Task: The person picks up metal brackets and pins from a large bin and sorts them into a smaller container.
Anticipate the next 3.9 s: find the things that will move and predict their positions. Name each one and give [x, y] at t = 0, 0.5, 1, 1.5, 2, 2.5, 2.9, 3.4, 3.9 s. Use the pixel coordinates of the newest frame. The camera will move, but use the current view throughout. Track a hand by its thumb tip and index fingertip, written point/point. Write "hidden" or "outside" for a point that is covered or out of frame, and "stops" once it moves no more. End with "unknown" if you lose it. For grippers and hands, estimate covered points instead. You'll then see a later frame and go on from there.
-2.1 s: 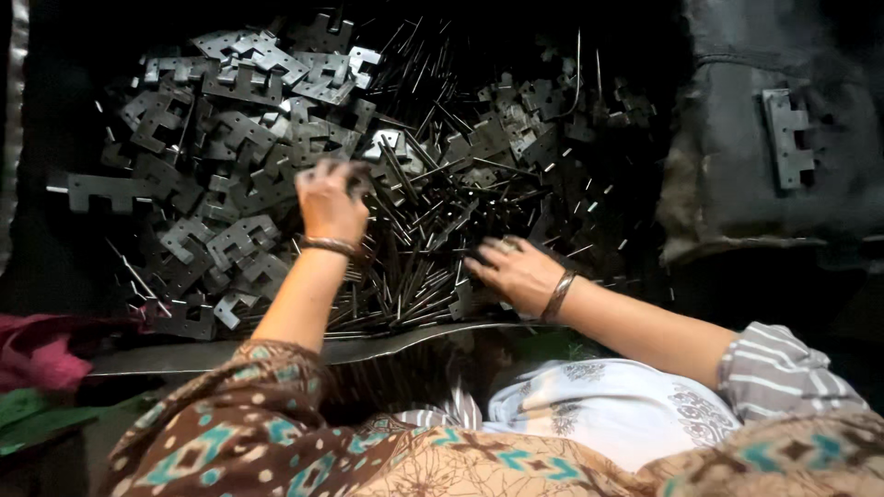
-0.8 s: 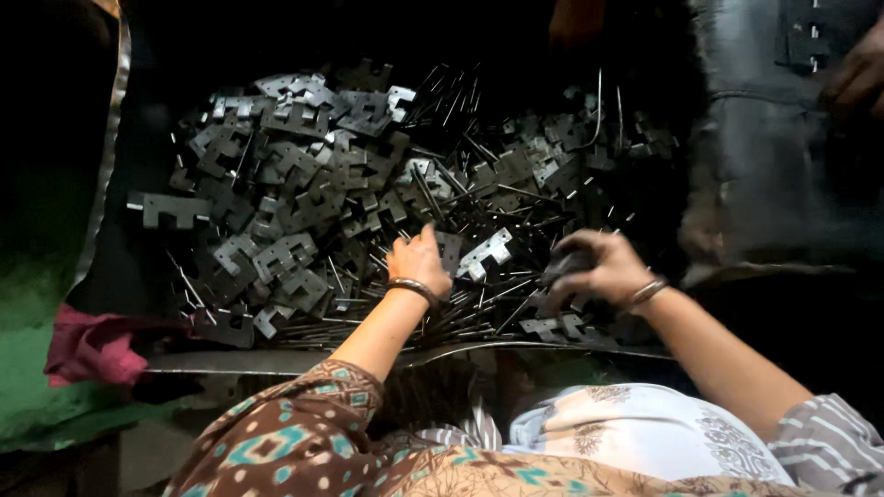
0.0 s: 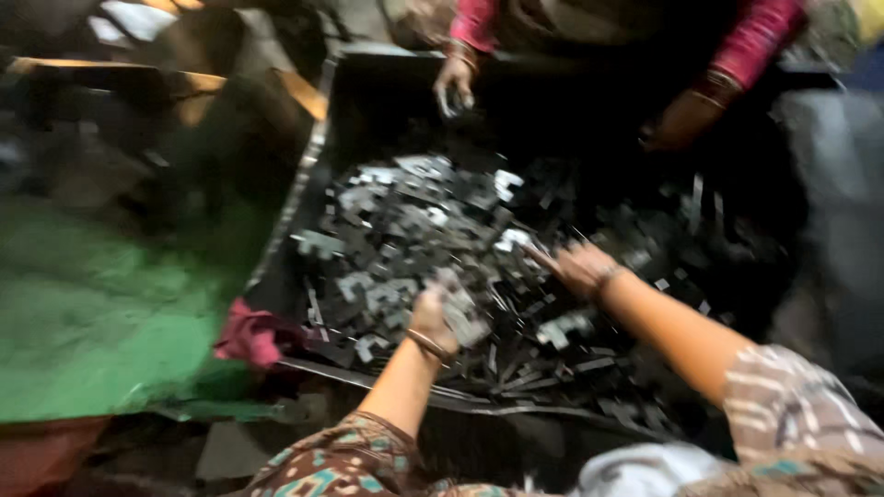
notched metal hinge leaf: [463, 318] [485, 324] [527, 287] outside [881, 268] [881, 268] [881, 268] hidden hidden
notched metal hinge leaf: [605, 258] [588, 256] [535, 284] outside [868, 265] [868, 265] [868, 265] hidden hidden
notched metal hinge leaf: hidden hidden [384, 314] [398, 278] [494, 324] [460, 305] [419, 284] [493, 319] [510, 331]
notched metal hinge leaf: hidden hidden hidden [657, 362] [624, 355] [623, 274] [563, 277] [575, 274] [599, 303]
left hand: [446, 271]/[460, 274] [470, 283]/[494, 286] [527, 317]/[514, 297] [412, 323]/[410, 296] [483, 336]/[483, 318] [446, 338]/[466, 298] [426, 318]/[421, 282] [493, 336]/[476, 322] [492, 340]/[493, 321]
right hand: [569, 268]/[527, 238] [601, 271]/[596, 250] [550, 304]/[543, 289] outside [638, 373]/[637, 355] [613, 286]/[611, 254] [584, 290]/[556, 273] [587, 289]/[570, 270] [602, 298]/[600, 284]

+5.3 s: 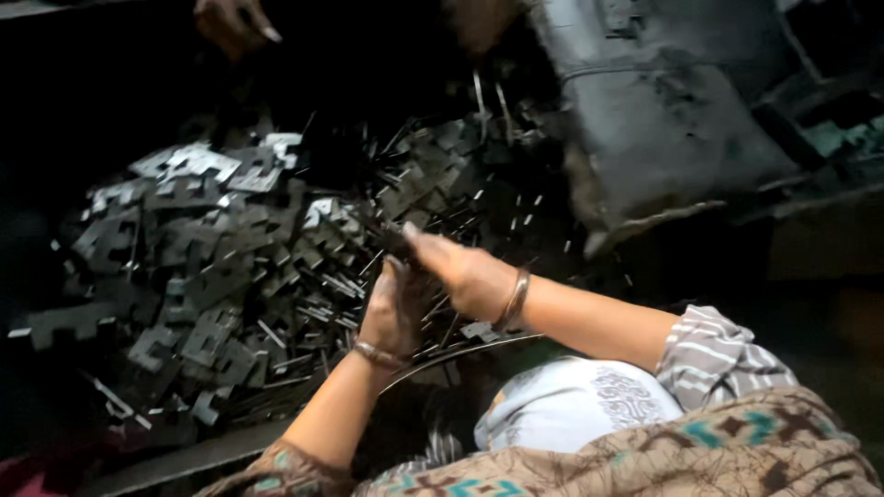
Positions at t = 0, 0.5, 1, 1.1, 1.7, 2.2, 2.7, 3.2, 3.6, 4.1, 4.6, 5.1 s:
notched metal hinge leaf: [398, 248] [704, 77] [699, 109] [699, 109] hidden hidden hidden hidden hidden hidden hidden hidden
notched metal hinge leaf: [398, 246] [704, 77] [695, 110] [695, 110] hidden hidden hidden hidden hidden hidden hidden hidden
shiny metal hinge leaf: hidden [414, 288] [410, 289] [395, 291] [253, 328] [332, 335] [206, 324] [278, 283] [334, 299] [582, 62] [648, 104] [648, 104]
notched metal hinge leaf: hidden hidden hidden hidden hidden hidden hidden [413, 242] [343, 294] [583, 62] [648, 104] [648, 104]
notched metal hinge leaf: hidden hidden hidden hidden hidden hidden hidden hidden hidden [221, 271] [255, 262] [271, 305]
notched metal hinge leaf: hidden hidden hidden hidden hidden hidden hidden hidden hidden [394, 193] [394, 193] [414, 199]
left hand: [384, 258]/[427, 251] [412, 320]/[387, 279] [393, 333]/[392, 287] [387, 332]/[378, 280] [196, 299]/[224, 263] [369, 349]/[329, 298] [262, 293]/[267, 269] [314, 276]/[305, 258] [346, 264]/[370, 246] [263, 277]/[226, 265] [279, 278]/[256, 269] [245, 304]/[261, 289]
right hand: [449, 282]/[405, 238] [701, 118]/[707, 63] [502, 250]/[483, 240] [489, 271]/[471, 260] [406, 324]/[383, 322] [421, 313]/[373, 300] [430, 319]/[404, 311] [439, 238]/[430, 217] [399, 301]/[374, 247] [579, 127]/[576, 106] [453, 192]/[416, 159] [436, 202]/[399, 167]

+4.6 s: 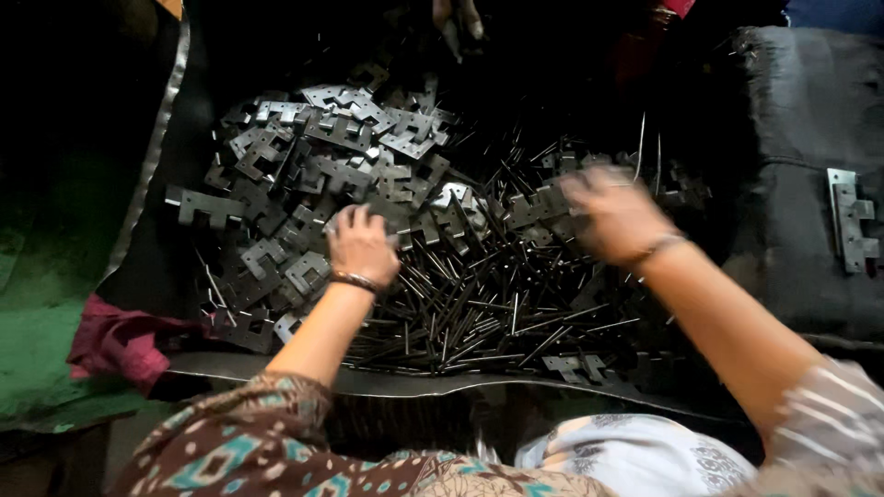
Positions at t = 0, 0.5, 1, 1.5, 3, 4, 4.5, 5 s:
notched metal hinge leaf: [380, 218] [393, 263] [423, 277] [388, 252] [427, 271] [586, 250] [848, 210] [883, 234]
notched metal hinge leaf: [539, 207] [537, 219] [565, 266] hidden [559, 264] [587, 254] [848, 210] [883, 234]
notched metal hinge leaf: hidden hidden hidden hidden hidden hidden [401, 198] [416, 226]
left hand: [393, 240]/[378, 224] [376, 252]/[391, 244] [422, 299]/[434, 256] [409, 264]/[396, 248] [416, 266]/[428, 251] [489, 252]/[474, 231] [399, 224]/[395, 203] [446, 246]/[439, 231]
right hand: [589, 229]/[568, 186] [556, 231]/[535, 185] [578, 276]/[564, 236] [544, 291]/[520, 263] [571, 268]/[563, 247] [623, 264]/[620, 231] [795, 256]/[811, 212] [544, 324]/[530, 308]

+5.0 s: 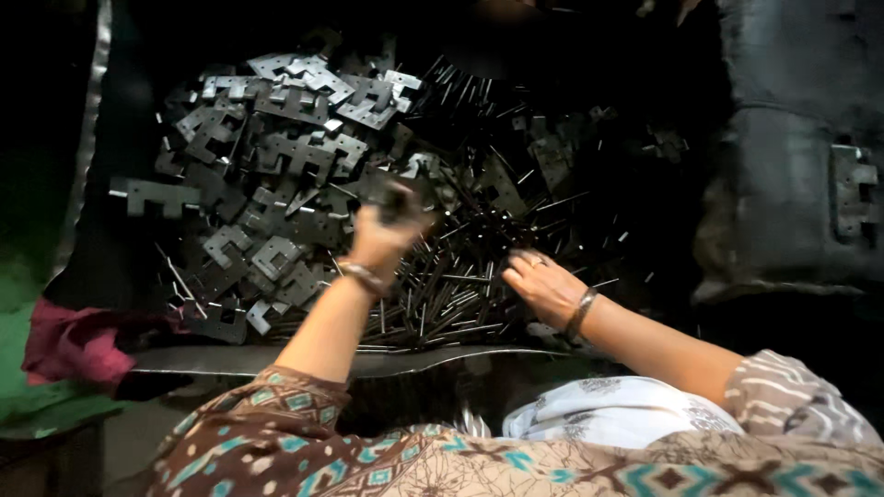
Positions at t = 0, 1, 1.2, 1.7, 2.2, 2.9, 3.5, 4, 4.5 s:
notched metal hinge leaf: [391, 200] [509, 209] [774, 133] [883, 185] [883, 185] [883, 185] [883, 185] [883, 185] hidden
notched metal hinge leaf: hidden hidden hidden [423, 179] [371, 207] [446, 234] [488, 251] [869, 151] outside
notched metal hinge leaf: hidden hidden hidden hidden hidden [573, 260] [494, 251] [869, 151] outside
left hand: [424, 219]/[417, 203] [493, 239]/[493, 213] [390, 168]/[351, 142] [430, 193]/[428, 177] [356, 164]/[376, 149] [449, 232]/[452, 219] [463, 227]/[510, 237] [378, 194]/[379, 166] [375, 191]/[382, 167]
right hand: [530, 292]/[515, 277] [553, 241]/[540, 185] [782, 174]/[804, 119] [700, 213]/[687, 187] [600, 279]/[584, 255] [579, 271]/[568, 248] [523, 295]/[497, 247] [864, 186]/outside [868, 161]/outside

